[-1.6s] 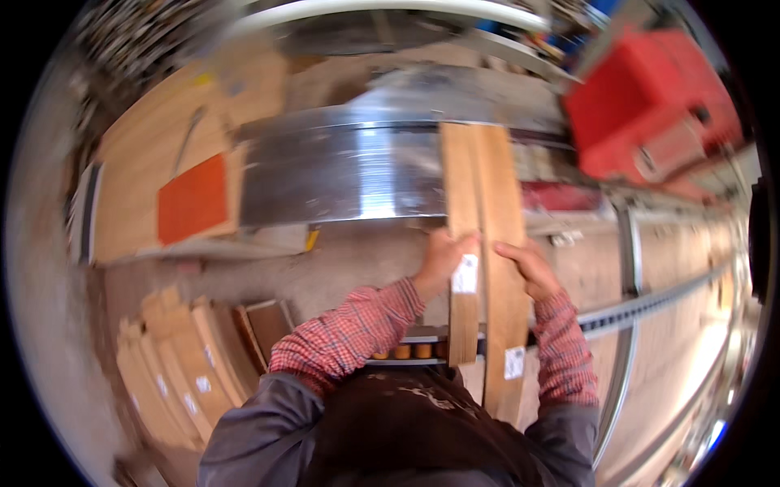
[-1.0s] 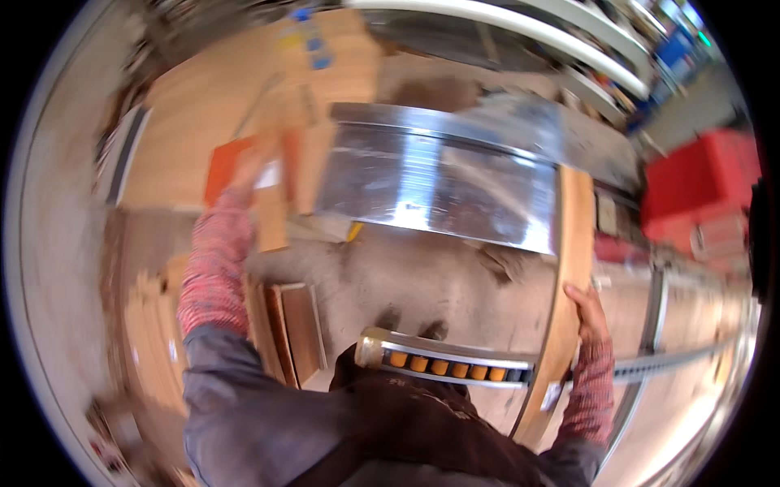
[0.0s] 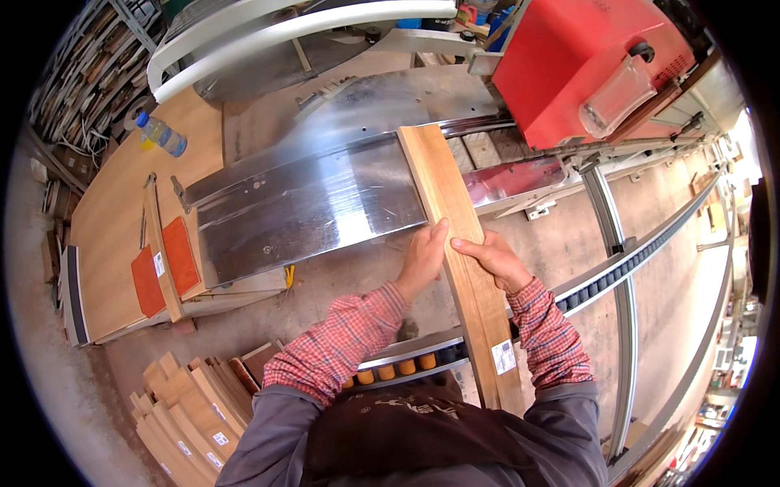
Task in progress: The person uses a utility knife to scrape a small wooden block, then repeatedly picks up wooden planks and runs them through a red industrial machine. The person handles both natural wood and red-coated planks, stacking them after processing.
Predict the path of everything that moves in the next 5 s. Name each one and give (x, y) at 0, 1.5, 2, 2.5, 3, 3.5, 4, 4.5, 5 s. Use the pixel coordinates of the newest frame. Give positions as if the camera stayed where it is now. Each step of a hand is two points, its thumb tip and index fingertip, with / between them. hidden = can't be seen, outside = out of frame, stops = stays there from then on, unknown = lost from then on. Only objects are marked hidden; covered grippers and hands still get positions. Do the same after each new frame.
long narrow wooden plank with label: (469, 256) (531, 168) (503, 250) (465, 259) (466, 256) (467, 256) (494, 252) (389, 186) (188, 213)
long thin wooden strip: (453, 262) hidden (474, 262) (453, 268) (456, 262) (454, 267) (459, 264) (492, 292) hidden
short wide wooden board with label: (212, 426) (211, 443) (214, 466) (363, 298) (416, 264) (420, 260) (409, 254) (447, 271) (488, 293)
left hand: (442, 221)/(449, 241) (229, 436)/(213, 444) (215, 447)/(200, 443) (360, 294)/(314, 262) (395, 255)/(358, 222) (402, 252)/(375, 213) (433, 192)/(419, 156) (454, 180)/(437, 151) (464, 182)/(451, 155)
right hand: (455, 241)/(450, 240) (515, 203)/(508, 205) (466, 235)/(466, 231) (447, 237)/(442, 237) (453, 237)/(446, 235) (451, 238)/(444, 235) (473, 233)/(471, 232) (336, 219)/(346, 210) (153, 228)/(168, 212)

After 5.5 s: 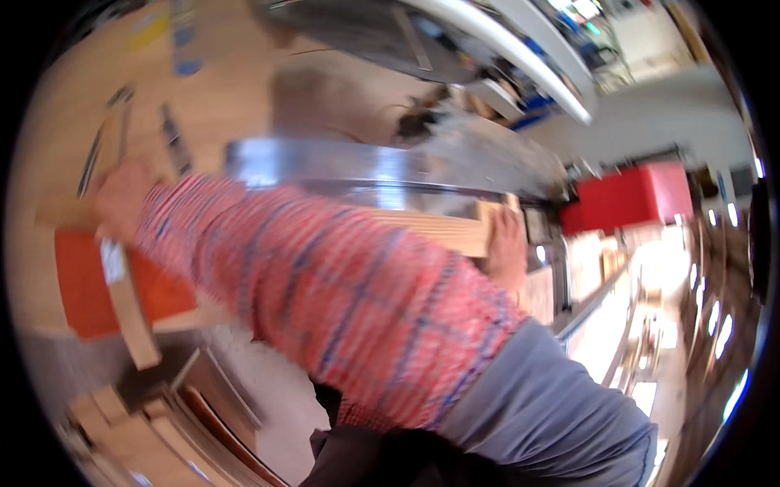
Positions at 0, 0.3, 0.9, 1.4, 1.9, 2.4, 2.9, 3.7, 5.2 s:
long narrow wooden plank with label: (390, 228) (343, 229) stops
long thin wooden strip: hidden hidden (523, 298) (527, 298) (529, 298) (534, 298) (530, 297) (535, 310) (580, 302)
short wide wooden board with label: (491, 231) (501, 235) (599, 296) (597, 297) (598, 289) (599, 281) (603, 282) (609, 278) (628, 271)
left hand: (518, 250)/(513, 224) (517, 256)/(513, 222) (511, 247)/(516, 217) (491, 300)/(486, 295) (502, 290)/(498, 286) (511, 285)/(500, 275) (515, 282)/(502, 275) (519, 278)/(509, 270) (565, 256)/(557, 255)
right hand: (106, 238)/(115, 199) (145, 277)/(112, 233) (494, 311)/(478, 302) (507, 302)/(494, 295) (526, 282)/(505, 289) (536, 278)/(510, 288) (528, 278)/(506, 286) (530, 277)/(509, 282) (570, 257)/(553, 265)

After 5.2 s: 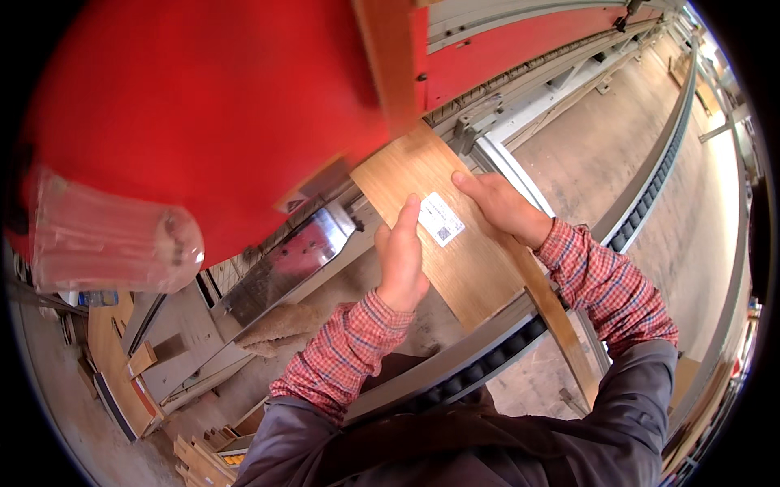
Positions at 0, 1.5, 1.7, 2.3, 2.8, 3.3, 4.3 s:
long thin wooden strip: (526, 265) (643, 111) (721, 136) (721, 136) (721, 136) hidden hidden
short wide wooden board with label: (436, 225) (651, 78) (646, 70) (704, 87) (704, 87) hidden hidden
left hand: (414, 196)/(423, 193) (592, 64)/(589, 70) (597, 55)/(592, 60) (636, 94)/(630, 109) (400, 448)/(384, 436) outside outside
right hand: (455, 176)/(454, 201) (603, 65)/(601, 77) (646, 81)/(647, 74) (692, 271)/(695, 260) (607, 323)/(601, 306) (399, 467)/(391, 457) (282, 486)/(288, 485)

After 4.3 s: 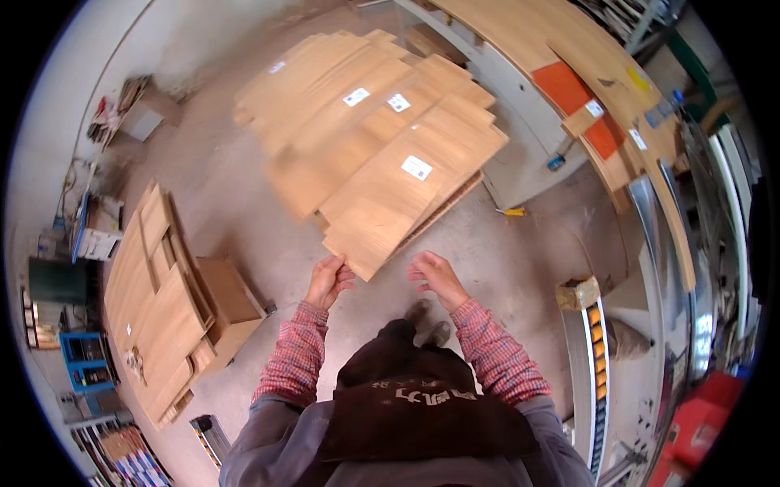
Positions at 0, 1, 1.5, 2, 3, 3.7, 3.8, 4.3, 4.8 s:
long narrow wooden plank with label: (652, 170) (637, 167) (661, 202) (584, 396) (598, 425) (607, 409) (602, 405) (606, 400) (621, 401)
large wide wooden board with label: (408, 180) (414, 174) (409, 178) (417, 194) (621, 365) (615, 363) (616, 362) (628, 361) (631, 364)
left hand: (338, 254)/(341, 261) (350, 215)/(336, 201) (349, 230)/(331, 232) (352, 247)/(355, 257) (569, 384)/(561, 385) (644, 379)/(658, 376) (644, 378)/(658, 372) (643, 319)/(642, 313) (647, 343)/(638, 345)
right hand: (414, 263)/(410, 266) (617, 136)/(629, 134) (645, 194)/(650, 198) (549, 417)/(556, 418) (579, 437)/(596, 442) (604, 415)/(607, 417) (621, 394)/(619, 401) (636, 377)/(628, 368) (644, 387)/(635, 380)

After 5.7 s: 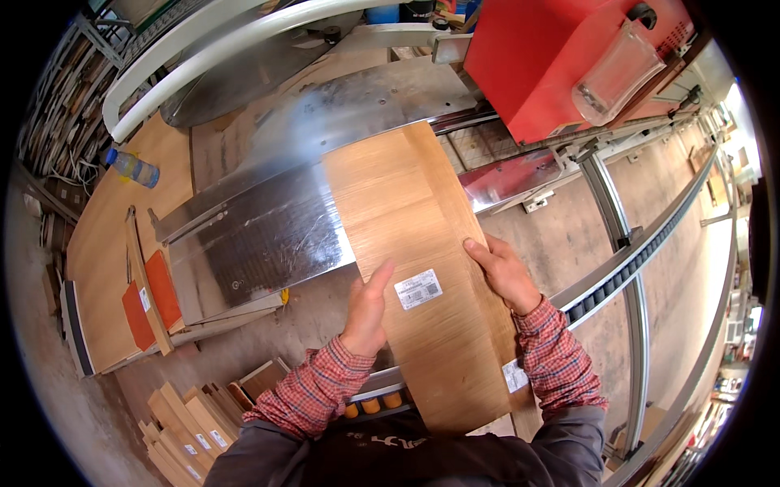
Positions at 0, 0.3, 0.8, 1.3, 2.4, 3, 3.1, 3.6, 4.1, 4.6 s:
long narrow wooden plank with label: (480, 268) (482, 262) (485, 265) (484, 263) (488, 263) (503, 254) (495, 263) (344, 347) (278, 376) (268, 370)
large wide wooden board with label: (412, 280) (412, 283) (416, 279) (416, 278) (419, 277) (344, 319) (282, 333) (154, 335) (158, 317) (148, 312)
left hand: (390, 260)/(400, 255) (385, 260)/(395, 258) (390, 254)/(400, 250) (391, 255)/(400, 248) (398, 254)/(404, 251) (308, 305)/(322, 288) (227, 329)/(241, 305) (109, 328)/(117, 324) (120, 300)/(133, 297) (118, 298)/(119, 303)
right hand: (468, 241)/(457, 242) (480, 237)/(465, 239) (471, 238)/(458, 240) (471, 234)/(458, 237) (476, 236)/(463, 240) (484, 221)/(474, 228) (479, 234)/(470, 243) (344, 358)/(343, 349) (275, 422)/(283, 388) (265, 413)/(272, 380)

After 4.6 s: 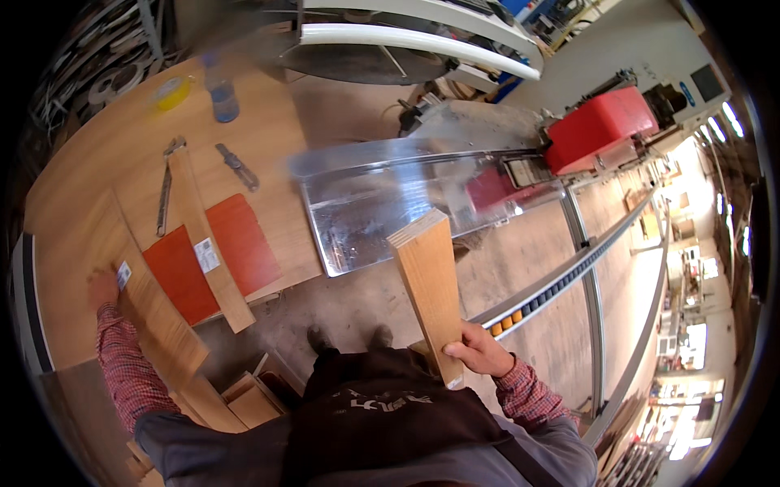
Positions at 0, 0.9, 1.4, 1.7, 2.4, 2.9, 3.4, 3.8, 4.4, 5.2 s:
long narrow wooden plank with label: (438, 310) (312, 336) (383, 373) (509, 389) (572, 398) (572, 396) (570, 400) stops
utility knife: (238, 167) (248, 161) (245, 160) (590, 309) (607, 397) (608, 392) (601, 398) (616, 395) (600, 399) (606, 401)
left hand: (109, 266)/(106, 273) (283, 317)/(308, 299) (354, 364)/(373, 329) (519, 381)/(511, 344) (578, 400)/(580, 396) (579, 403)/(579, 401) (577, 408)/(577, 405) stops
right hand: (443, 351)/(431, 324) (248, 164)/(249, 160) (246, 172)/(244, 164) (575, 307)/(566, 276) (601, 403)/(610, 393) (609, 400)/(617, 391) (607, 401)/(614, 395) (620, 397)/(626, 394) (612, 396)/(617, 394) (611, 401)/(618, 397)

